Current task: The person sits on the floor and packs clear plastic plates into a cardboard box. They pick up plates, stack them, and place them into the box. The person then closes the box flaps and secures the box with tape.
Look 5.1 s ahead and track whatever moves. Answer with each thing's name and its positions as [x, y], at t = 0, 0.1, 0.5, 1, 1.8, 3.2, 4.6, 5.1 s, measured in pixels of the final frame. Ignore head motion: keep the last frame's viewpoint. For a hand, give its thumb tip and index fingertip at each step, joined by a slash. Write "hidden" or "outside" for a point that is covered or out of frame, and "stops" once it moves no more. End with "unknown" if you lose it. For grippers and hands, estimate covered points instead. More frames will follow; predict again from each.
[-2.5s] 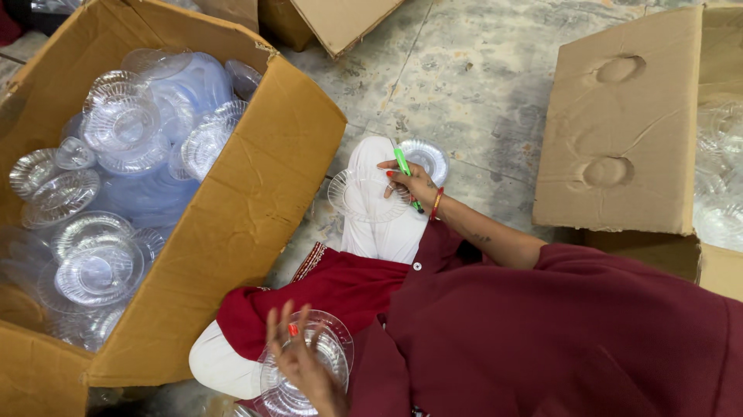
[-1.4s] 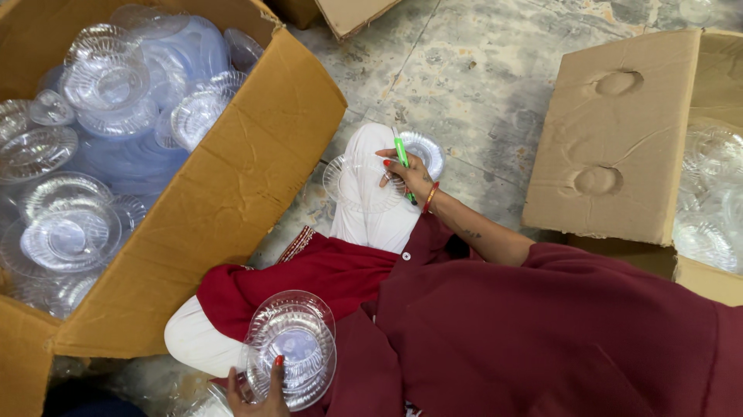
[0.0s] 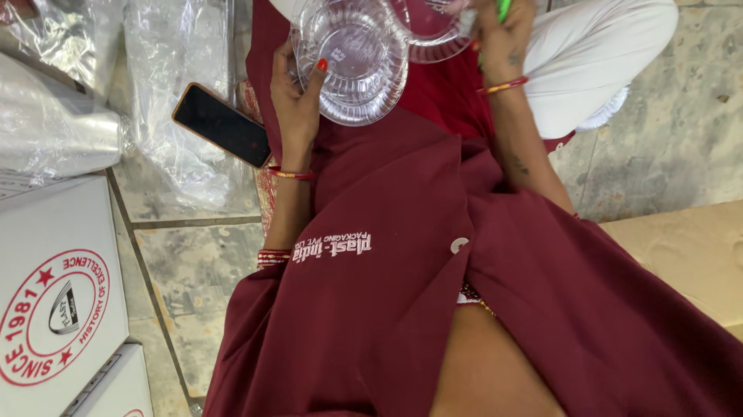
green cutter knife: [504, 9] [479, 10] [394, 36] [377, 39] [674, 0] hidden hidden hidden
stack of clear plastic plates: [349, 60] [348, 57] [329, 72] [329, 72] hidden hidden hidden hidden
clear plastic plate: [425, 14] [399, 24] [334, 58] [331, 70] hidden hidden hidden hidden
left hand: [322, 65]/[303, 39] [320, 65]/[302, 38] [314, 72]/[292, 41] [312, 76]/[293, 31] [288, 40]/[282, 17] [298, 49]/[296, 34] outside outside
right hand: outside/[478, 11] [456, 4]/[458, 9] [376, 62]/[377, 31] [359, 68]/[355, 49] outside [583, 31]/[593, 30] [538, 49]/[540, 44] [534, 53]/[536, 49]

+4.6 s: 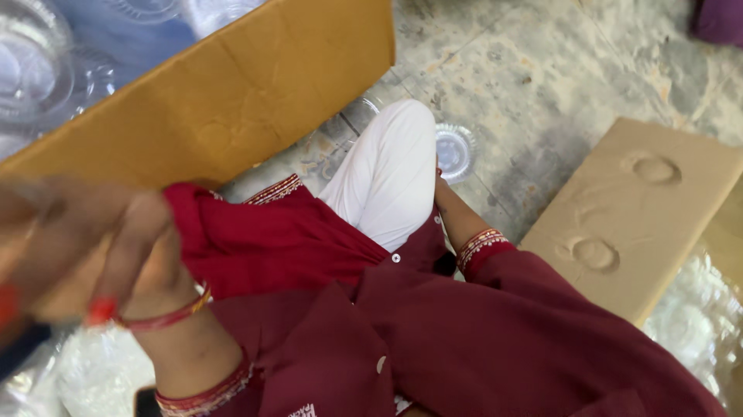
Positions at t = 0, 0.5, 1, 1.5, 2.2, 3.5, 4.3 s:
green cutter knife: hidden hidden hidden hidden [402, 79] [421, 90] hidden
left hand: outside/[41, 128] [149, 216]/[194, 174] [143, 192]/[185, 139] [153, 179]/[194, 132] [242, 215]/[234, 205] [262, 223]/[256, 212] [253, 223]/[250, 214]
right hand: [385, 153]/[385, 147] [385, 155]/[385, 151] [388, 157]/[387, 153] [389, 156]/[387, 154] [402, 91]/[398, 82] [403, 83]/[395, 86] [487, 143]/[486, 138]

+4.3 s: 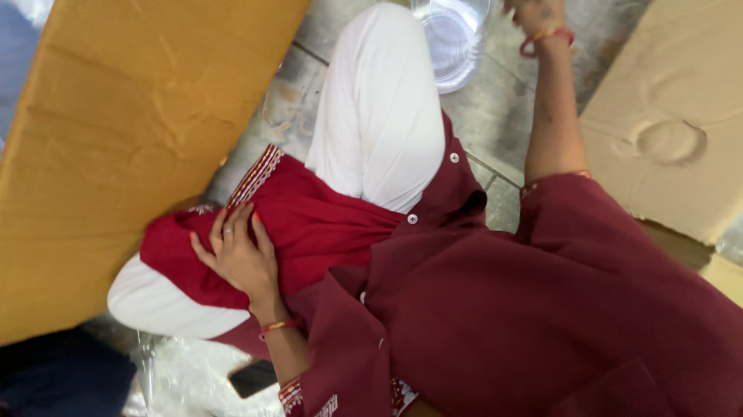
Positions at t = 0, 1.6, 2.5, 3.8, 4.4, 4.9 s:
small stack of bluish clear plates: [448, 49] outside hidden hidden hidden hidden
large yellow-brown cardboard box: [122, 127] [122, 127] [122, 127] [122, 127] [122, 127] outside
left hand: [255, 215]/[248, 206] [279, 216]/[264, 200] [284, 219]/[269, 203] [199, 271]/[145, 291] [194, 278]/[174, 278] [57, 255]/[70, 228]
right hand: [501, 1]/outside outside outside outside outside outside

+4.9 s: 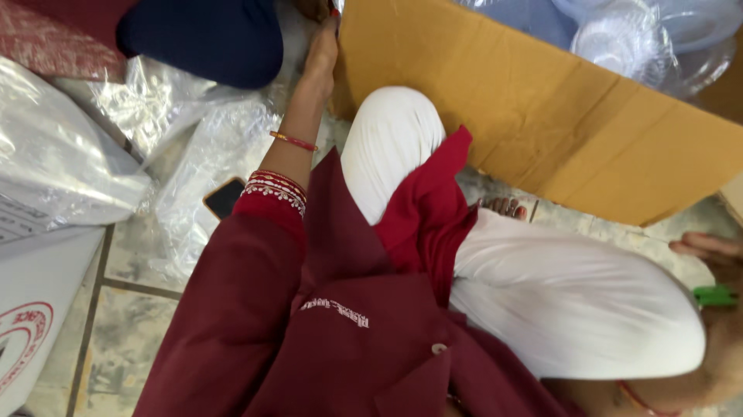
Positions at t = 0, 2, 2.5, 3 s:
green cutter knife: [713, 297] outside outside [681, 111]
large yellow-brown cardboard box: [546, 87] [550, 46] [542, 68] [533, 89]
right hand: [740, 278]/[705, 254] [693, 231]/[676, 205] [713, 224]/[703, 205] [668, 117]/[658, 101]

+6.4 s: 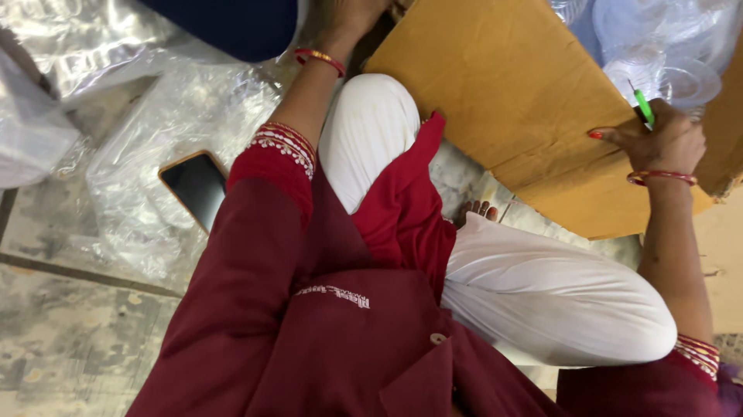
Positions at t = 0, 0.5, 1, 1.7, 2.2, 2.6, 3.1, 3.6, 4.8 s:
green cutter knife: [643, 108] [652, 106] [659, 100] [655, 85] [658, 84] [653, 89] [631, 99] [624, 98] [622, 94]
large yellow-brown cardboard box: [569, 93] [588, 80] [584, 86] [565, 47] [591, 61] [565, 81] [583, 92] [605, 73] [653, 41]
right hand: [597, 139]/[646, 131] [597, 134]/[642, 123] [602, 127]/[642, 113] [601, 115]/[654, 111] [607, 115]/[658, 101] [604, 114]/[648, 105] [586, 123]/[629, 118] [583, 119]/[623, 105] [583, 117]/[621, 95]

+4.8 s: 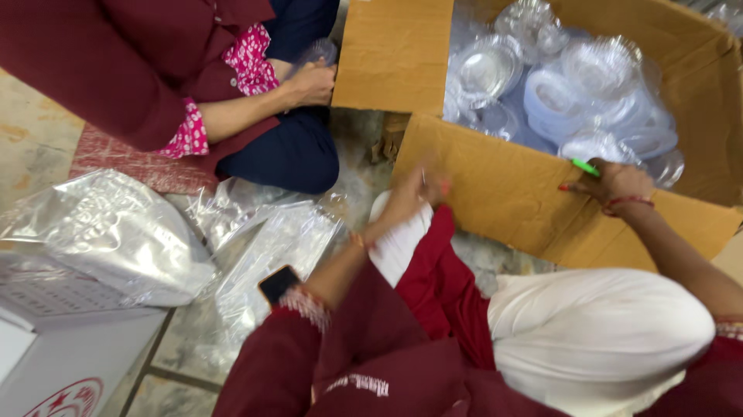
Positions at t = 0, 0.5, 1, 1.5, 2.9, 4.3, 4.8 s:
green cutter knife: [585, 167] [582, 167] [587, 172] [660, 245] hidden hidden hidden
large yellow-brown cardboard box: [563, 127] [556, 146] [538, 197] [534, 212] stops
red tape roll: hidden hidden hidden hidden hidden [468, 269] [444, 301]
left hand: [440, 178]/[440, 145] [452, 109]/[445, 56] [456, 236]/[468, 215] [455, 237]/[465, 221] [433, 241]/[435, 226] [461, 276]/[459, 237] [439, 320]/[431, 269]
right hand: [565, 190]/[588, 169] [561, 191]/[589, 171] [565, 193]/[593, 178] [635, 248]/[644, 248] [524, 187]/[532, 141] [472, 283]/[469, 275] [448, 330]/[441, 314]

